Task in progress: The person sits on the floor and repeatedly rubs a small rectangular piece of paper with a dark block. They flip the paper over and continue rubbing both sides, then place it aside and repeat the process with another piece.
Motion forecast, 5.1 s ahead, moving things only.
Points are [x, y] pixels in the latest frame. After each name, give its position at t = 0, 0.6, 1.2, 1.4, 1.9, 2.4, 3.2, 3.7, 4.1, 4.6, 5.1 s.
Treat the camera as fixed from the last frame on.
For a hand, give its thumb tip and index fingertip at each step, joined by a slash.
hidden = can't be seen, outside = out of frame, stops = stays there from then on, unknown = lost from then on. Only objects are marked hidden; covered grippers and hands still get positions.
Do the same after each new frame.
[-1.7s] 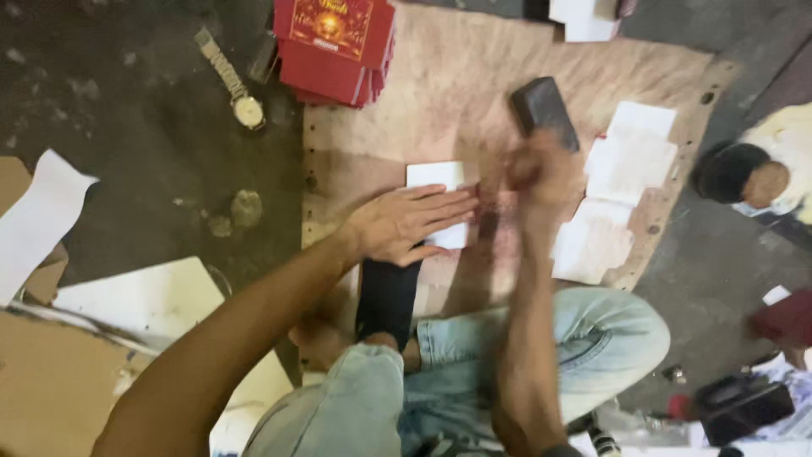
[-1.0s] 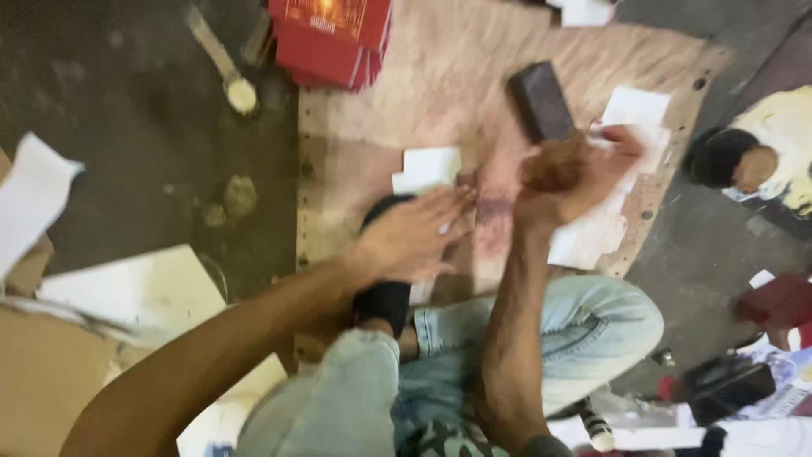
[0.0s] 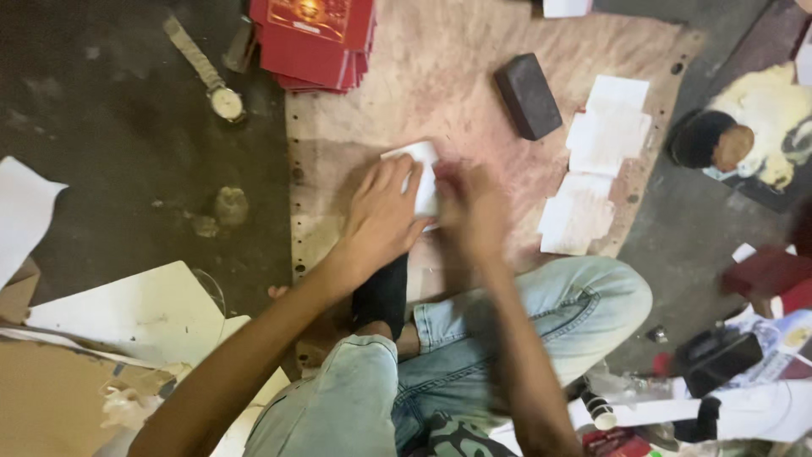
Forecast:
dark rectangular block: [528, 96] [528, 96] [481, 161] [454, 159] [485, 161] [522, 89] stops
bunch of red-and-white paper box blanks: [416, 182] [424, 182] [429, 183] [416, 184] [427, 183] [432, 180] [458, 188] [402, 218] [404, 222] [426, 178] [404, 180]
left hand: [431, 223]/[421, 160] [427, 237]/[454, 164] [434, 235]/[419, 167] [433, 228]/[422, 159] [428, 231]/[400, 151] [436, 183]/[426, 148] [423, 202]/[413, 172] [366, 255]/[400, 220] [369, 254]/[394, 221] [415, 229]/[415, 189] [394, 192]/[383, 177]
right hand: [443, 197]/[458, 168] [468, 126]/[505, 87] [469, 149]/[494, 129] [460, 159]/[488, 135] [459, 165]/[494, 132] [469, 170]/[495, 137] [492, 197]/[503, 173] [434, 261]/[421, 188] [434, 232]/[440, 214] [453, 212]/[460, 192] [405, 211]/[410, 190]

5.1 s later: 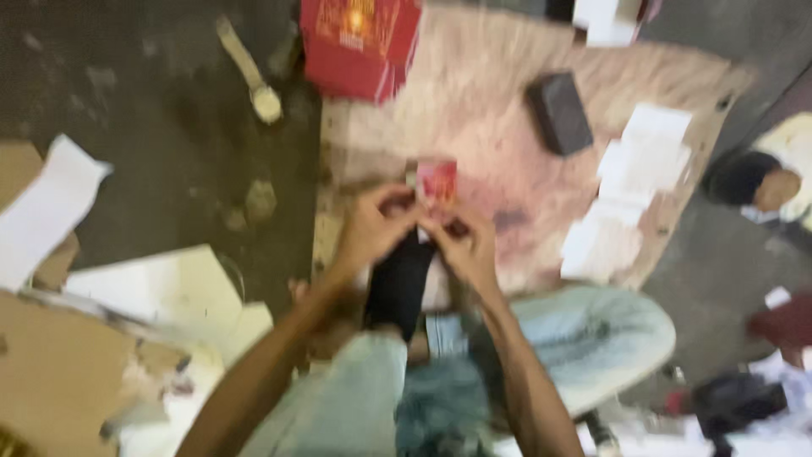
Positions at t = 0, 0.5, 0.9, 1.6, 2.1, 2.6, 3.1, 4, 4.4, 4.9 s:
dark rectangular block: [560, 113] [560, 113] [560, 113] [560, 113] [560, 113] [560, 113] [560, 113] [509, 181] [510, 191] [475, 172]
bunch of red-and-white paper box blanks: [431, 193] [451, 193] [460, 197] [461, 199] [461, 194] [444, 193] [449, 192] [450, 190] [454, 192] [439, 193]
left hand: [420, 204]/[410, 188] [463, 214]/[452, 189] [474, 204]/[454, 171] [475, 196]/[456, 162] [475, 200]/[459, 163] [436, 239]/[471, 199] [451, 277]/[474, 212] [453, 264]/[456, 213] [453, 261]/[453, 215] [451, 242]/[441, 191]
right hand: [429, 224]/[436, 203] [463, 226]/[472, 188] [549, 216]/[550, 190] [743, 235]/[742, 229] [544, 166]/[527, 174] [463, 218]/[477, 210] [506, 147]/[536, 126] [508, 173]/[540, 158] [491, 187]/[523, 166] [478, 181]/[495, 150]

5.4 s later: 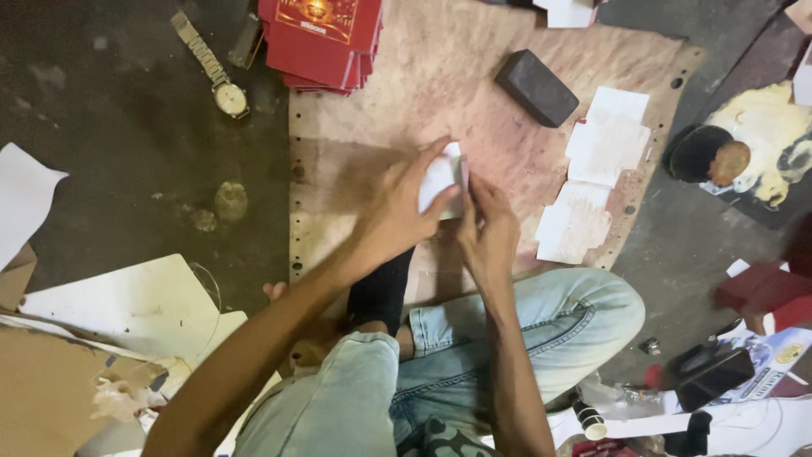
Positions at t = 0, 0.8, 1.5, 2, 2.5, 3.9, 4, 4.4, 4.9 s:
bunch of red-and-white paper box blanks: [441, 180] [447, 189] [428, 196] [414, 202] [397, 219] [403, 233] [402, 234] [445, 195] [430, 194]
left hand: [457, 188]/[448, 131] [402, 196]/[419, 174] [404, 203]/[415, 165] [393, 196]/[378, 166] [360, 238]/[401, 209] [366, 268]/[385, 228] [367, 265]/[388, 224] [408, 223]/[426, 189] [428, 208]/[419, 181]
right hand: [474, 199]/[476, 175] [452, 191]/[474, 162] [426, 203]/[466, 163] [429, 213]/[442, 182] [420, 255]/[425, 173] [441, 239]/[439, 235] [445, 236]/[442, 231] [473, 200]/[486, 196] [445, 212]/[446, 198]

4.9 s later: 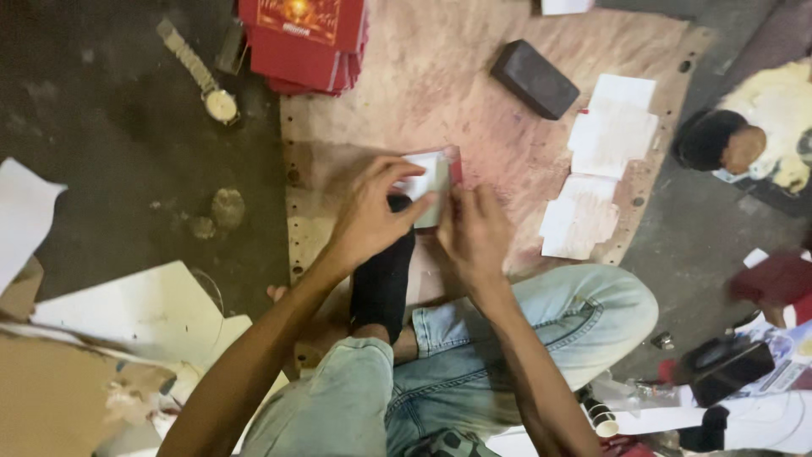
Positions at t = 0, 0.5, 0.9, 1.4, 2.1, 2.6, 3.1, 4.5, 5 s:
dark rectangular block: [534, 79] [534, 79] [534, 79] [534, 79] [534, 79] [534, 79] [534, 79] [502, 176] [471, 161]
bunch of red-and-white paper box blanks: [428, 188] [391, 193] [423, 187] [430, 188] [434, 184] [435, 184] [410, 185] [432, 185] [421, 184]
left hand: [426, 202]/[416, 174] [381, 201]/[392, 190] [435, 197]/[417, 182] [450, 187]/[427, 175] [450, 181]/[427, 169] [448, 183]/[426, 167] [415, 252]/[445, 202] [433, 251]/[432, 202] [424, 255]/[427, 198]
right hand: [444, 205]/[444, 191] [400, 220]/[406, 190] [446, 209]/[446, 171] [535, 148]/[545, 107] [650, 209]/[663, 186] [510, 135]/[501, 139] [437, 215]/[455, 196] [491, 168]/[509, 148] [464, 164]/[485, 142]

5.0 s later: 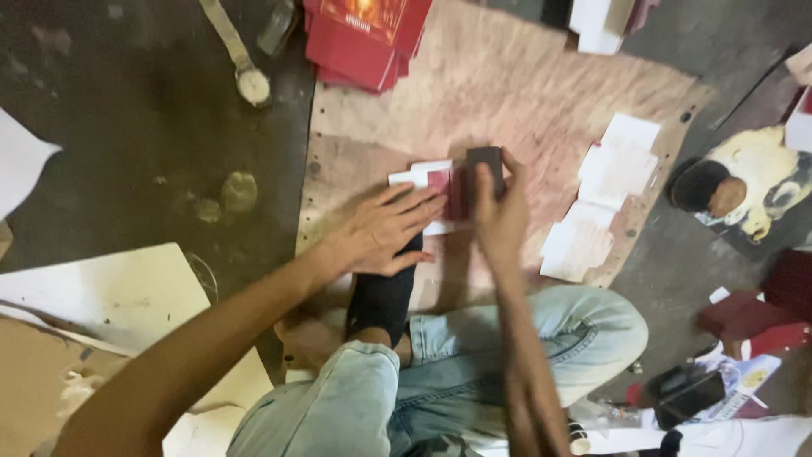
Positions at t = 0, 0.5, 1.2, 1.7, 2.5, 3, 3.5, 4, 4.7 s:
dark rectangular block: [483, 179] [513, 119] [537, 108] stops
bunch of red-and-white paper box blanks: [431, 194] [442, 197] outside [606, 28] [606, 28] [606, 28] [606, 28] [606, 28] hidden
bunch of red-and-white paper box blanks: hidden hidden outside outside [407, 237] [409, 233] [433, 192] [416, 200] [435, 199]
left hand: [429, 264]/[437, 209] [446, 243]/[428, 187] [440, 81]/[410, 29] [404, 32]/[393, 10] [360, 257]/[387, 228] [366, 248]/[396, 225] [414, 227]/[412, 194] [410, 202]/[416, 195] [437, 249]/[471, 207]
right hand: [477, 181]/[498, 162] [487, 167]/[519, 133] [615, 9]/outside [533, 100]/[565, 76] [445, 256]/[444, 202] [447, 225]/[441, 224] [456, 208]/[466, 197] [419, 223]/[432, 198] [466, 221]/[469, 186]

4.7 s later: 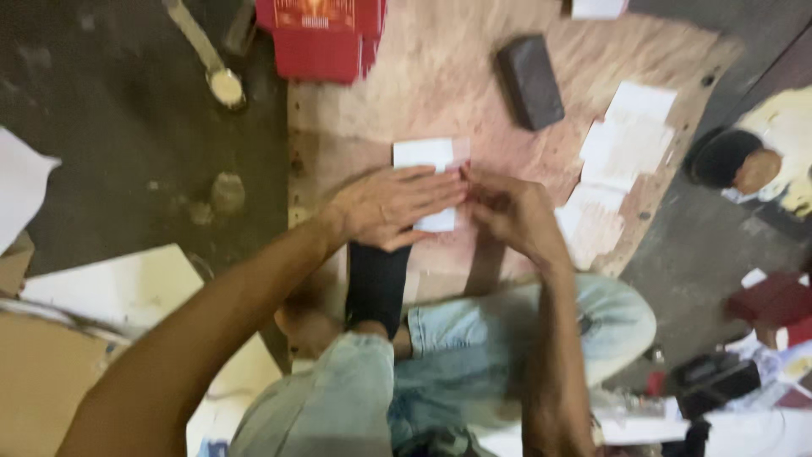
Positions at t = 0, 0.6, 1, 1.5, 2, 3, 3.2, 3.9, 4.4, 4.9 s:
dark rectangular block: [530, 81] [530, 81] [530, 81] [530, 81] [530, 81] [524, 91] [470, 167] [468, 173] [530, 89] [530, 89]
left hand: [432, 237]/[465, 193] [434, 234]/[456, 194] [427, 228]/[464, 192] [435, 290]/[447, 239] [446, 238]/[451, 180] [452, 223]/[461, 155] [437, 230]/[432, 161] [425, 223]/[401, 147] [453, 176]/[456, 136] [442, 211]/[411, 136]
right hand: [461, 207]/[463, 170] [518, 126]/[522, 116] [590, 181]/[597, 171] [506, 101]/[491, 100] [462, 182]/[473, 165] [496, 98]/[544, 63] [469, 163]/[505, 131] [462, 173]/[487, 137] [473, 177]/[494, 143] [438, 210]/[445, 180]

